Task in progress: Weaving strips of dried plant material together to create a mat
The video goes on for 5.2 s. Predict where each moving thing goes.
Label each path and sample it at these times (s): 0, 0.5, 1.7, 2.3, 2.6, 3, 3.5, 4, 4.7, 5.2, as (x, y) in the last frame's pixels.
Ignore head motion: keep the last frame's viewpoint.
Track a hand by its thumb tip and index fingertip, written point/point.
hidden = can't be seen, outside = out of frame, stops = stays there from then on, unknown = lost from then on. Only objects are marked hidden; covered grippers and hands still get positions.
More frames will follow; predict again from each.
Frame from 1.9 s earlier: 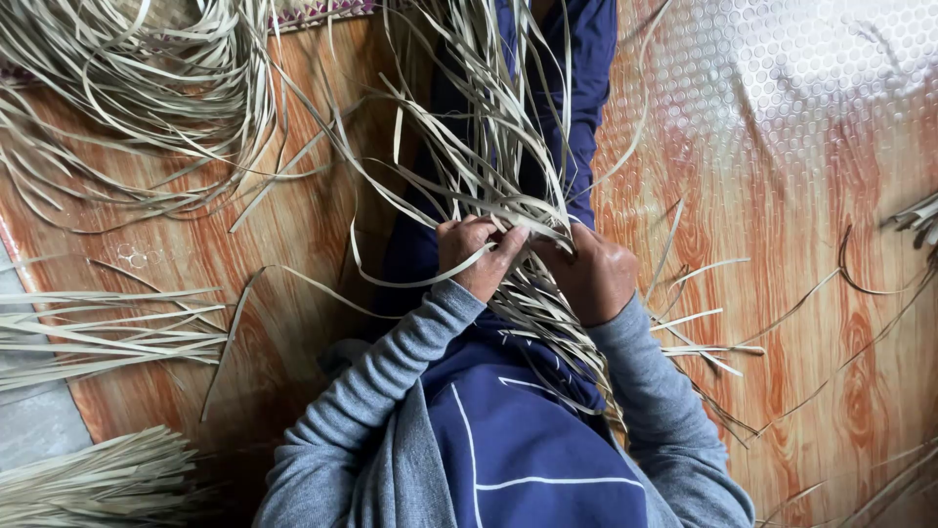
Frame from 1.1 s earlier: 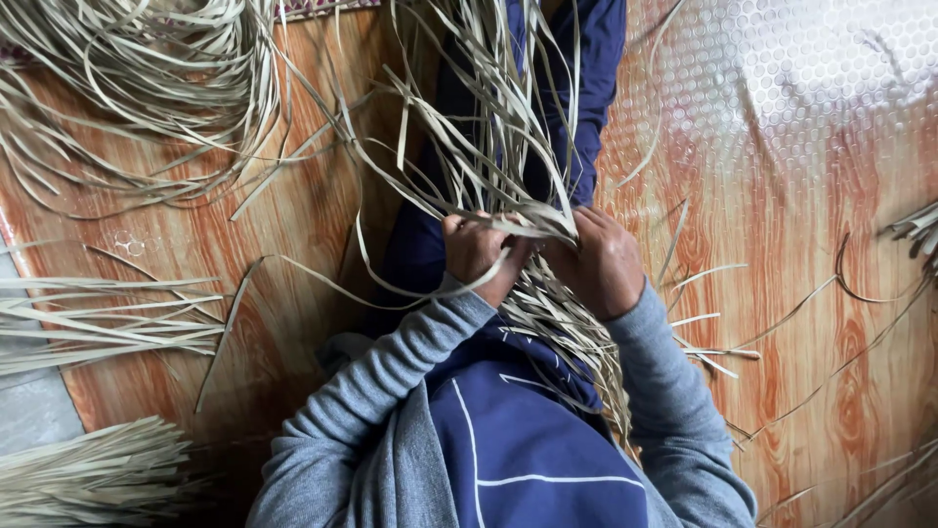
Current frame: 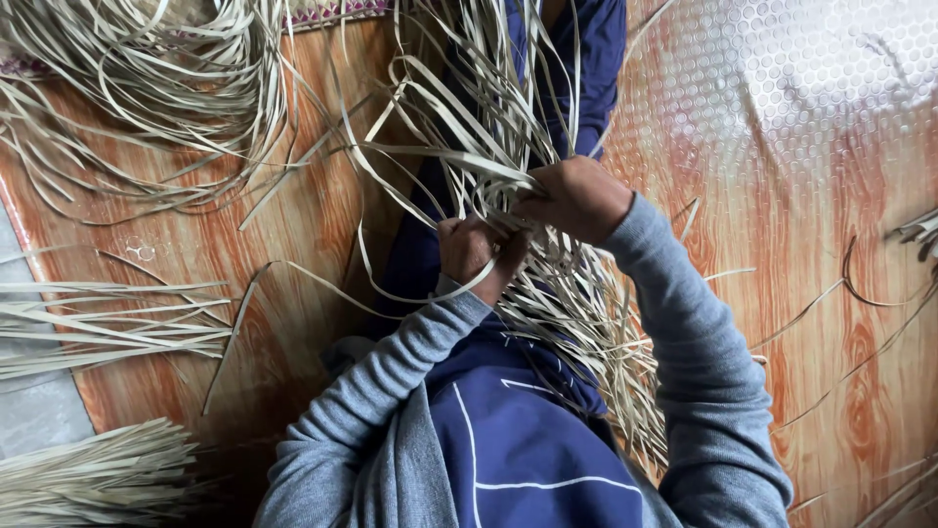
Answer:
partly woven mat of dried plant strips: (531, 246) (533, 259) (540, 254) (541, 254) (542, 251) (539, 245) (533, 241) (540, 239) (537, 255) (562, 249)
left hand: (536, 228)/(518, 243) (528, 233)/(511, 237) (542, 221)/(529, 236) (548, 228)/(531, 234) (536, 228)/(518, 242) (507, 230)/(516, 223) (516, 225)/(506, 232) (522, 215)/(507, 229) (528, 216)/(520, 219) (512, 201)/(514, 189)
right hand: (523, 212)/(541, 204) (551, 250)/(564, 244) (550, 242)/(572, 258) (549, 228)/(569, 232) (538, 233)/(556, 227) (532, 208)/(556, 203) (523, 207)/(540, 199) (554, 234)/(560, 224) (590, 286)/(591, 267) outside

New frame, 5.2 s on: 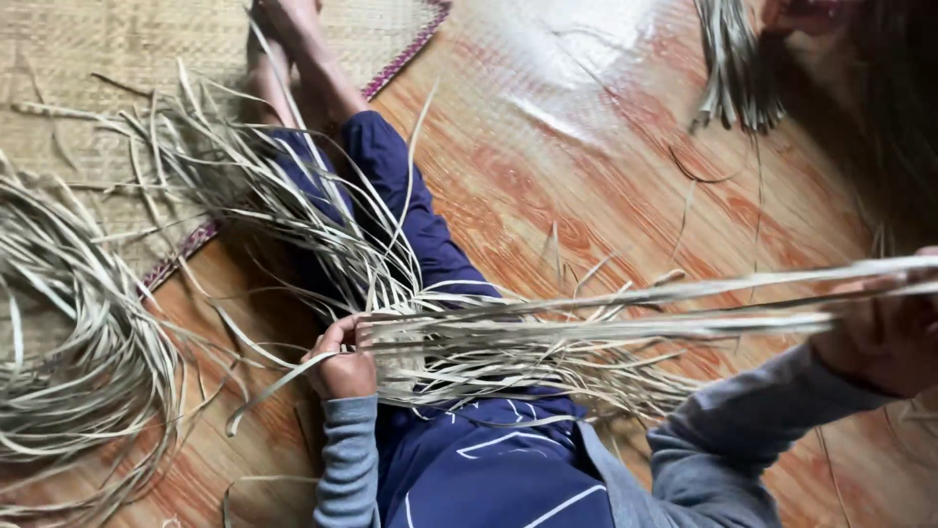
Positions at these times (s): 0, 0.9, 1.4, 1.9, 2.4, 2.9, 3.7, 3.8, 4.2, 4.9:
partly woven mat of dried plant strips: (403, 345) (394, 348) (392, 356) (371, 366) (387, 360) (378, 366) (376, 348) (373, 347) (372, 333) (378, 365)
left hand: (365, 330)/(360, 321) (371, 328)/(371, 337) (100, 382)/(106, 396) (288, 353)/(285, 354) (366, 343)/(359, 335) (338, 339)/(330, 327) (341, 343)/(339, 353) (338, 346)/(335, 353) (332, 348)/(331, 355) (341, 381)/(339, 390)
right hand: outside (395, 365)/(379, 316) (400, 357)/(385, 346) (391, 365)/(375, 352) (394, 367)/(376, 358) (387, 377)/(371, 363) (369, 350)/(382, 337) (372, 346)/(376, 333) (364, 367)/(359, 350) (379, 415)/(379, 394)

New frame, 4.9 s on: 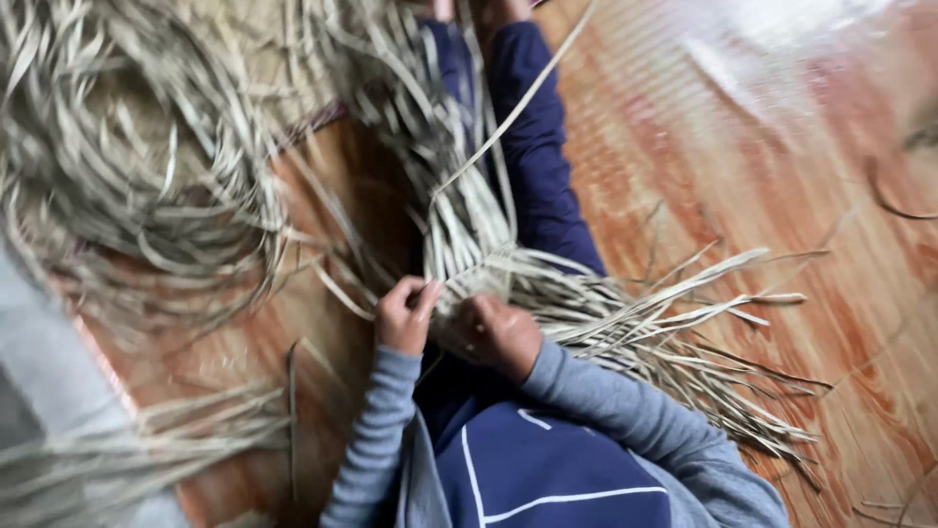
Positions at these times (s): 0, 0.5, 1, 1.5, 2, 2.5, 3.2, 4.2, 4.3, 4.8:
partly woven mat of dried plant strips: (476, 286) (473, 302) stops
right hand: (462, 333)/(468, 314) (465, 337)/(467, 328) (464, 308)/(470, 298) (440, 263)/(442, 258) (431, 261)/(441, 258) (443, 274)/(449, 271) (452, 273)/(455, 267) (477, 315)/(466, 311) (479, 306)/(466, 306) (470, 316)/(477, 298)

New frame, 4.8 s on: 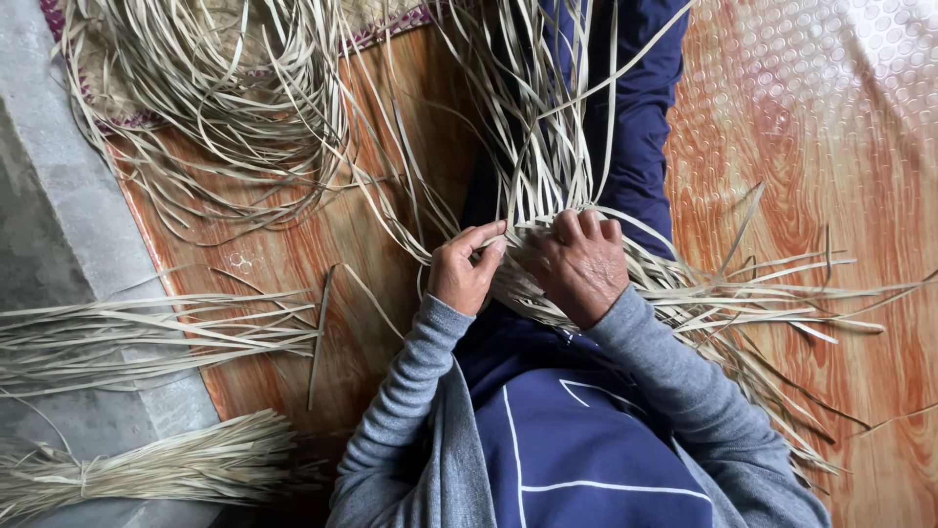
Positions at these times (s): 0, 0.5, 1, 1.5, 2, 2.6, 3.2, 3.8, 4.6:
partly woven mat of dried plant strips: (533, 252) (539, 256) (542, 251) (541, 253) (538, 258) (539, 256) (551, 251) (552, 244) (552, 239)
left hand: (502, 245)/(507, 227) (501, 237)/(505, 219) (504, 235)/(504, 224) (507, 240)/(504, 227) (511, 241)/(505, 231) (524, 230)/(515, 229) (515, 224)/(511, 227) (510, 216)/(507, 219) (528, 201)/(520, 203)
right hand: (529, 263)/(542, 246) (534, 224)/(539, 202) (541, 289)/(541, 286) (537, 252)/(544, 242) (553, 220)/(556, 215) (550, 212)/(558, 208) (575, 273)/(577, 274) (560, 331)/(573, 245) (594, 297)/(587, 240)

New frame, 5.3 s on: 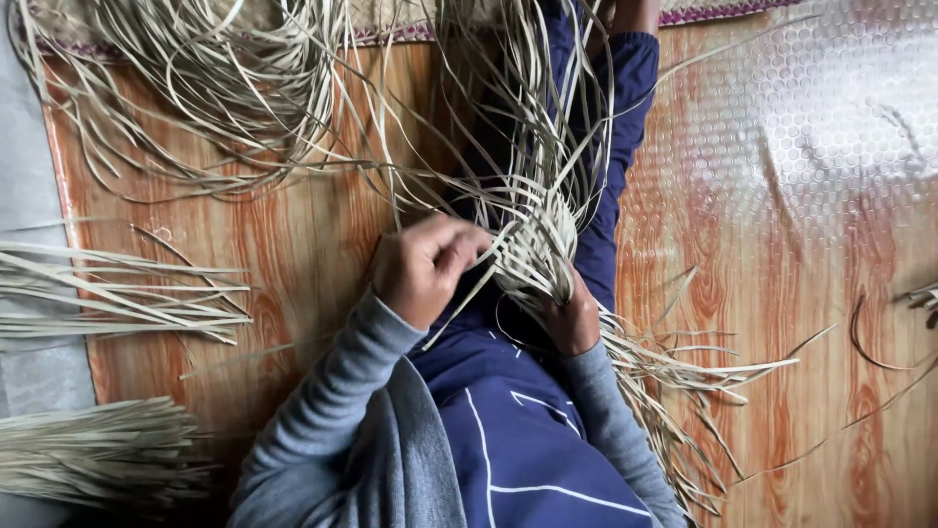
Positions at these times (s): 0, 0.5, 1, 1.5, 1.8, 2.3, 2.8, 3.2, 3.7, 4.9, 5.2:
partly woven mat of dried plant strips: (536, 242) (537, 241) (536, 227) (541, 227) (541, 218) (539, 222) (531, 224) (534, 229) (540, 213) (544, 248) (549, 246)
left hand: (480, 247)/(482, 259) (499, 149)/(490, 163) (448, 166)/(436, 176) (488, 241)/(484, 240) (498, 237)/(494, 237) (502, 234)/(502, 232) (498, 243)/(502, 240) (489, 238)/(485, 248) (487, 232)/(489, 236) (493, 250)/(473, 258) (498, 257)/(480, 262)
right hand: (534, 295)/(560, 258) (542, 304)/(561, 265) (545, 271)/(551, 256) (530, 284)/(588, 219) (502, 265)/(504, 256) (501, 257)/(508, 255) (512, 222)/(510, 240) (584, 119)/(599, 171) (480, 250)/(484, 246) (751, 365)/(807, 373) (590, 311)/(631, 232)

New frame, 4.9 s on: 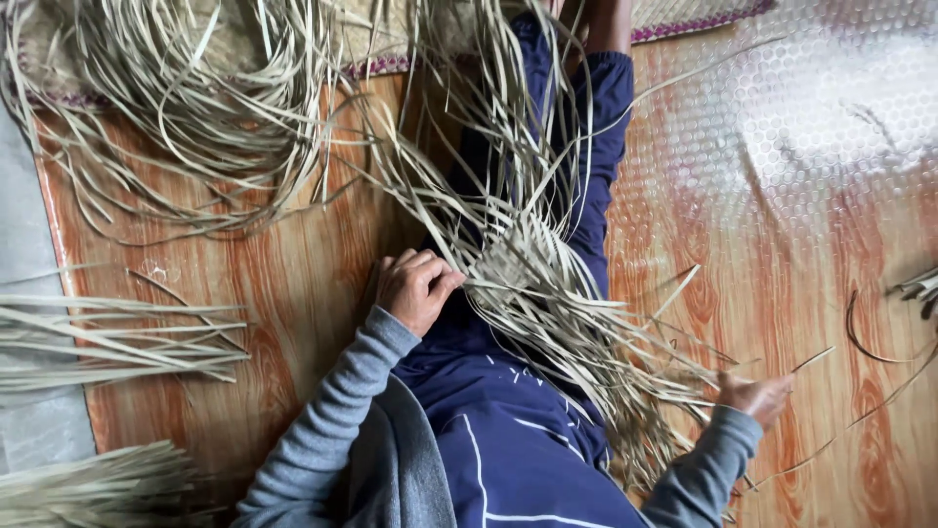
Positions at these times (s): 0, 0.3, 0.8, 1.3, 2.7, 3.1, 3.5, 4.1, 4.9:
left hand: (464, 277)/(445, 286) (469, 284)/(452, 289) (446, 264)/(445, 284) (455, 263)/(443, 284) (489, 242)/(461, 250) (484, 214)/(453, 217) outside/(419, 9) (519, 234)/(490, 235) (437, 196)/(445, 206)
right hand: (725, 362)/(777, 367) (563, 329)/(596, 249) (496, 331)/(532, 262) (500, 326)/(530, 265) (496, 328)/(524, 272) (501, 330)/(518, 275) (519, 311)/(514, 276) (551, 296)/(559, 268) (553, 294)/(555, 262)

